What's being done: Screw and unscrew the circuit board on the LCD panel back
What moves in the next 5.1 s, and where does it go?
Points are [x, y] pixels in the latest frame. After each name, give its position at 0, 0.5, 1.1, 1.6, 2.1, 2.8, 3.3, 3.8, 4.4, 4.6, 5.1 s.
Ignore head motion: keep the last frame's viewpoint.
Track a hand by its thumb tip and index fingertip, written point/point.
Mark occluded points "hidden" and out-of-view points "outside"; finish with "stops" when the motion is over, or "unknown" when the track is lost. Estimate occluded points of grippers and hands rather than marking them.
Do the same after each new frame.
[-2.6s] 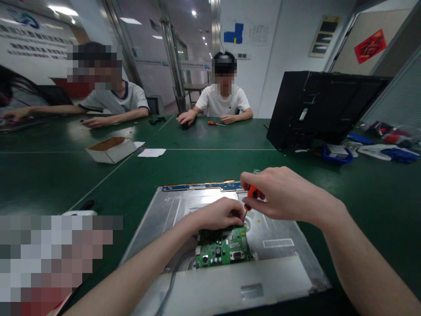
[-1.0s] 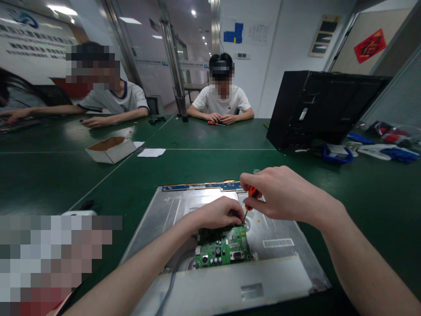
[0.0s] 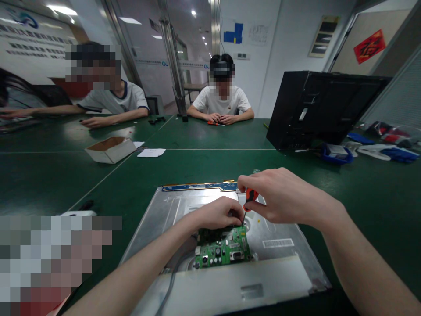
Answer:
orange and black screwdriver: [250, 198] [249, 198] [250, 198] [251, 197] [252, 195] [254, 194] [262, 189] [273, 186] [283, 187] [281, 193] [292, 214]
left hand: [239, 224]/[243, 226] [239, 225]/[243, 225] [239, 224]/[243, 226] [240, 225]/[243, 227] [240, 225]/[243, 227] [241, 227]/[243, 226] [228, 200]/[228, 201] [202, 211]/[203, 212] [245, 254]/[251, 262] [243, 261]/[249, 264] [242, 267]/[248, 263]
right hand: [250, 203]/[247, 198] [250, 202]/[248, 199] [252, 201]/[249, 199] [252, 201]/[250, 196] [249, 200]/[249, 193] [253, 199]/[251, 194] [259, 194]/[262, 189] [271, 193]/[273, 186] [280, 194]/[282, 187] [280, 199]/[283, 191] [290, 218]/[288, 212]

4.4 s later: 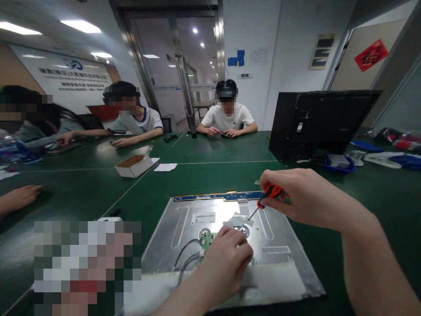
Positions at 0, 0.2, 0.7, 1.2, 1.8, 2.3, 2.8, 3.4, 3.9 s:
orange and black screwdriver: [266, 196] [264, 200] [272, 217] [271, 217] [272, 217] [269, 219] [268, 219] [267, 220] [262, 232]
left hand: [243, 256]/[248, 263] [242, 264]/[247, 267] [241, 270]/[247, 266] [242, 270]/[247, 267] [243, 270]/[247, 266] [243, 269]/[246, 268] [245, 264]/[249, 265] stops
right hand: [265, 201]/[266, 195] [263, 205]/[265, 198] [271, 220]/[269, 215] [272, 223]/[264, 214] [273, 223]/[266, 214] [271, 225]/[262, 215] [269, 224]/[259, 214] [270, 224]/[263, 219] [261, 236]/[256, 225]

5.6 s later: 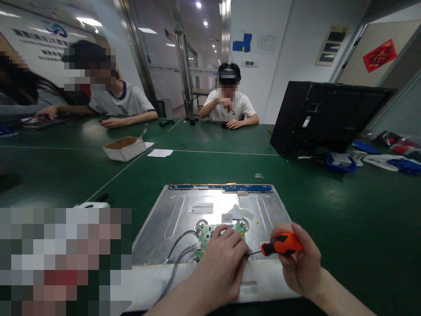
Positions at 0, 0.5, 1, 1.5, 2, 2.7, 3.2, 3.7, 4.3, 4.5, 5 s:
orange and black screwdriver: [274, 247] [272, 247] [268, 247] [267, 244] [268, 244] [263, 242] [263, 244] [262, 240] [263, 243] stops
right hand: [284, 256]/[294, 227] [281, 256]/[292, 232] [276, 258]/[281, 238] [266, 251]/[268, 239] [265, 250]/[274, 232] [265, 248]/[266, 229] [269, 253]/[274, 233] [266, 248]/[272, 224] [263, 253]/[273, 230] [263, 251]/[267, 233] [262, 253]/[265, 234]

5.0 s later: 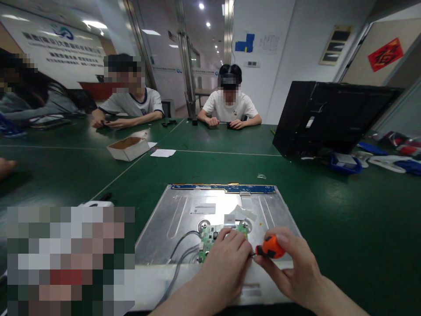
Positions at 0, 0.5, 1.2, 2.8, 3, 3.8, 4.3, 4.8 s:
right hand: [266, 255]/[271, 236] [274, 255]/[276, 232] [273, 254]/[278, 230] unknown

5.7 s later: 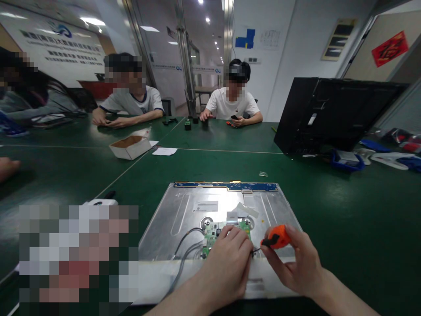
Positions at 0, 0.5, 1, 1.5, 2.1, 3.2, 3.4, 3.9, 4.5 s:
right hand: [269, 246]/[284, 225] [272, 249]/[284, 227] [272, 252]/[285, 229] [266, 250]/[275, 235] [267, 250]/[272, 240] [270, 249]/[282, 233] [270, 251]/[281, 234] [271, 249]/[285, 232] [271, 251]/[284, 236]

